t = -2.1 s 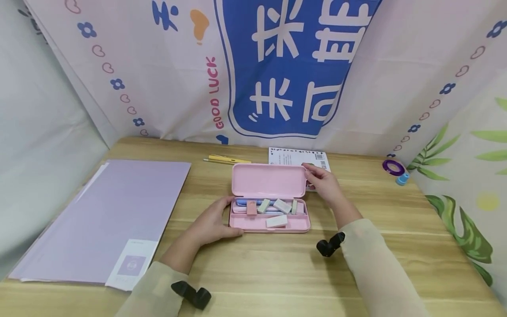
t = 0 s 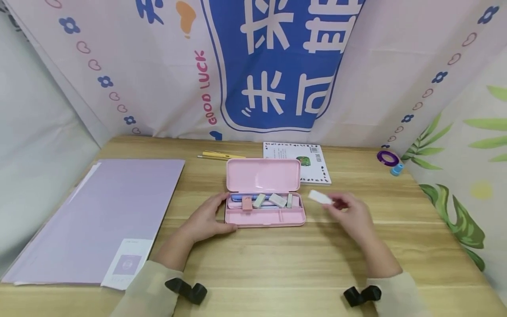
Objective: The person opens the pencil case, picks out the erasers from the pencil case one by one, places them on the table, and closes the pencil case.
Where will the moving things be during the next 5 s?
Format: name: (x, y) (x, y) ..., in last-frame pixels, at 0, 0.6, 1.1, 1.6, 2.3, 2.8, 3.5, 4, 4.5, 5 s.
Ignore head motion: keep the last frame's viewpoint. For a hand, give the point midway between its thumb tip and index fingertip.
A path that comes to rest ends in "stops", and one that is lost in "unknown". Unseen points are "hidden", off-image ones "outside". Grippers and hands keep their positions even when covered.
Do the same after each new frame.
long white eraser: (320, 197) (405, 209) stops
light pink eraser: (295, 202) (295, 202) (295, 202) (295, 202) (295, 202) (297, 201) (299, 201) (317, 199) (391, 208) (395, 212)
right hand: (319, 202) (402, 211) (404, 207) (322, 200) (286, 205) (292, 205) (292, 204) (313, 201) (385, 210) (391, 214)

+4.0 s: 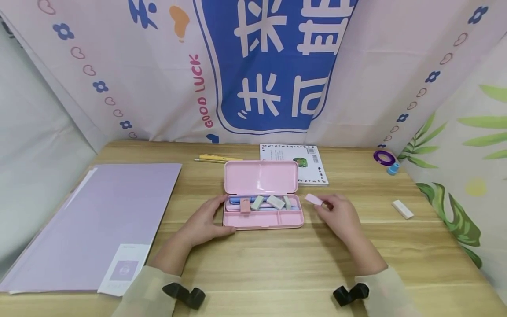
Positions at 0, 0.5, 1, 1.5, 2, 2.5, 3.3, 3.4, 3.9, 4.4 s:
light pink eraser: (314, 200) (388, 207) (392, 211) stops
pale green eraser: (288, 202) (288, 202) (288, 202) (288, 202) (288, 202) (288, 200) (297, 202) (297, 202) (298, 201) (347, 200)
right hand: (311, 201) (382, 210) (388, 213) (330, 202) (283, 205) (285, 202) (294, 204) (294, 204) (294, 203) (342, 202)

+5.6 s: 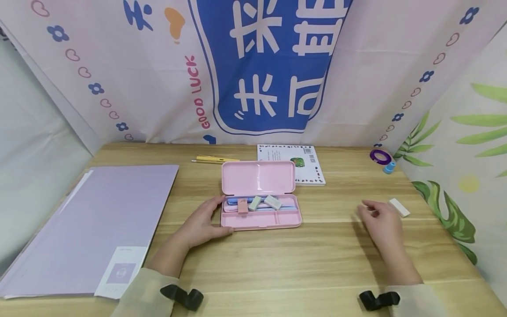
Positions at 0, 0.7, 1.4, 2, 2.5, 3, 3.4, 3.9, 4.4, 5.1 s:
wide off-white eraser: (273, 202) (273, 202) (278, 200) (333, 199) (365, 210) (367, 213) stops
right hand: (353, 203) (274, 202) (273, 200) (328, 200) (359, 211) (361, 215) (354, 210) (290, 203) (250, 207) (252, 203)

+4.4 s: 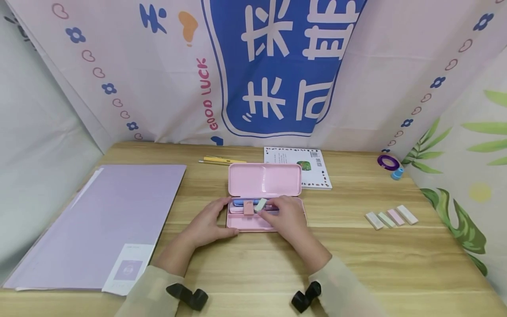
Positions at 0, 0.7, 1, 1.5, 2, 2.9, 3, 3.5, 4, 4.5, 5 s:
pale green eraser: (261, 204) (266, 204) (267, 203) (307, 200) (357, 212) (360, 216) stops
right hand: (256, 209) (258, 205) (260, 204) (301, 201) (351, 213) (338, 213) (327, 211) (268, 209) (243, 212) (246, 209) (250, 208)

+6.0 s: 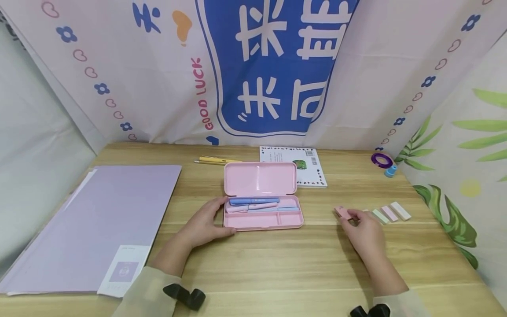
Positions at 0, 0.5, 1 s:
right hand: (338, 214) (338, 218) (326, 204)

